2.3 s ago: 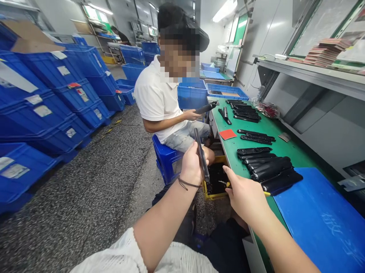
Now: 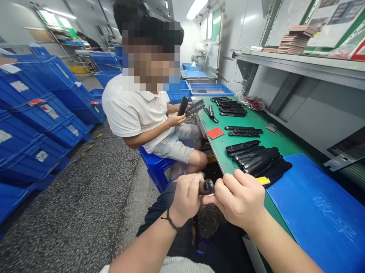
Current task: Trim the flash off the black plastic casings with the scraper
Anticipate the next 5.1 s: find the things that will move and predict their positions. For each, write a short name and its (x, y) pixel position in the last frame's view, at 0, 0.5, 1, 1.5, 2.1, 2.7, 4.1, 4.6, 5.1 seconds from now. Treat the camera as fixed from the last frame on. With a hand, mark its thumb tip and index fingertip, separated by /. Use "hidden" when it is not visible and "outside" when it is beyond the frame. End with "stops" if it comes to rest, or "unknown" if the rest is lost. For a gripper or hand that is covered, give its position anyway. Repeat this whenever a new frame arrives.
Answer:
yellow-handled scraper: (242, 186) (238, 189) (247, 184) (244, 180) (248, 181) (230, 185) (227, 190) (235, 187) (216, 190)
black plastic casing: (202, 187) (207, 191) (207, 188) (204, 205) (207, 211) (200, 193) (192, 168) (190, 167) (188, 166)
left hand: (197, 175)/(196, 194) (202, 192)/(200, 203) (205, 184)/(208, 197) (205, 181)/(208, 201) (211, 178)/(212, 200) (203, 161)/(205, 182) (182, 141)/(189, 154) unknown
right hand: (205, 196)/(221, 192) (206, 198)/(222, 193) (212, 188)/(227, 195) (213, 188)/(227, 183) (213, 187)/(227, 189) (197, 199)/(213, 191) (189, 205)/(210, 200) (218, 187)/(221, 188) (204, 187)/(203, 187)

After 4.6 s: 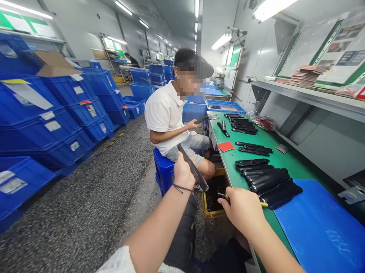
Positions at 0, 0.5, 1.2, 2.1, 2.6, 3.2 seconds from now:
yellow-handled scraper: (242, 200) (227, 198) (262, 203) (253, 200) (255, 192) (263, 192)
black plastic casing: (205, 174) (203, 172) (207, 184) (217, 192) (213, 203) (226, 194)
right hand: (226, 198)/(229, 199) (216, 193)/(215, 193) (247, 196)/(228, 174) (220, 204)/(234, 208) (236, 189)/(237, 190) (227, 200)/(247, 202)

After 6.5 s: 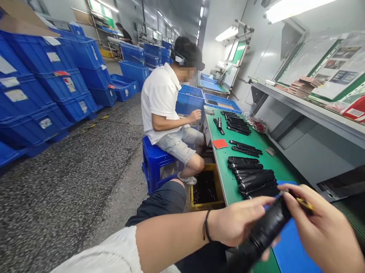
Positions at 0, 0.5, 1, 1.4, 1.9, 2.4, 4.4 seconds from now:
yellow-handled scraper: (304, 204) (217, 196) (227, 187) (218, 190) (200, 222) (217, 193) (232, 188)
black plastic casing: (263, 231) (202, 203) (200, 207) (184, 180) (187, 176) (195, 174) (208, 181)
right hand: (277, 189)/(272, 186) (209, 191)/(208, 191) (210, 184)/(211, 192) (207, 185)/(208, 177) (184, 212)/(189, 220) (199, 191)/(196, 191) (198, 199)/(214, 191)

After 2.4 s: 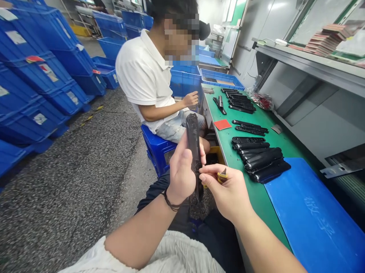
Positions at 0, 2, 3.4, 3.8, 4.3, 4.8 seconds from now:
yellow-handled scraper: (222, 176) (240, 170) (241, 184) (215, 172) (246, 180) (232, 178)
black plastic casing: (195, 158) (212, 164) (185, 143) (199, 149) (199, 163) (207, 177)
left hand: (190, 146)/(203, 142) (219, 142)/(224, 141) (183, 127)/(185, 129) (191, 132)/(193, 133) (198, 152)/(197, 167) (210, 164)/(204, 175)
right hand: (202, 175)/(200, 176) (201, 184)/(219, 174) (229, 179)/(212, 162) (206, 173)/(206, 176) (231, 172)/(215, 158) (198, 196)/(216, 184)

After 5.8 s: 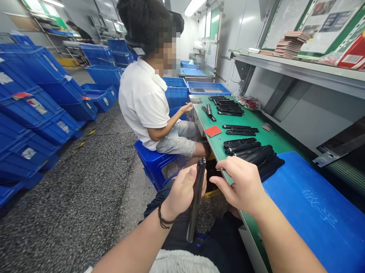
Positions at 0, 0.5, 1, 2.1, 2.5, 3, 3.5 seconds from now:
yellow-handled scraper: (237, 171) (241, 173) (227, 178) (215, 186) (254, 176) (260, 177) (240, 186)
black plastic casing: (196, 199) (199, 205) (197, 187) (179, 165) (191, 156) (204, 182) (203, 196)
left hand: (196, 166)/(202, 186) (203, 170)/(207, 195) (192, 146)/(199, 168) (164, 133)/(172, 142) (190, 156)/(188, 164) (212, 193)/(205, 178) (210, 209)/(203, 190)
right hand: (211, 175)/(217, 174) (205, 180)/(221, 181) (188, 198)/(206, 184) (187, 200)/(200, 194) (229, 177)/(227, 170) (236, 175)/(231, 180) (210, 217)/(236, 205)

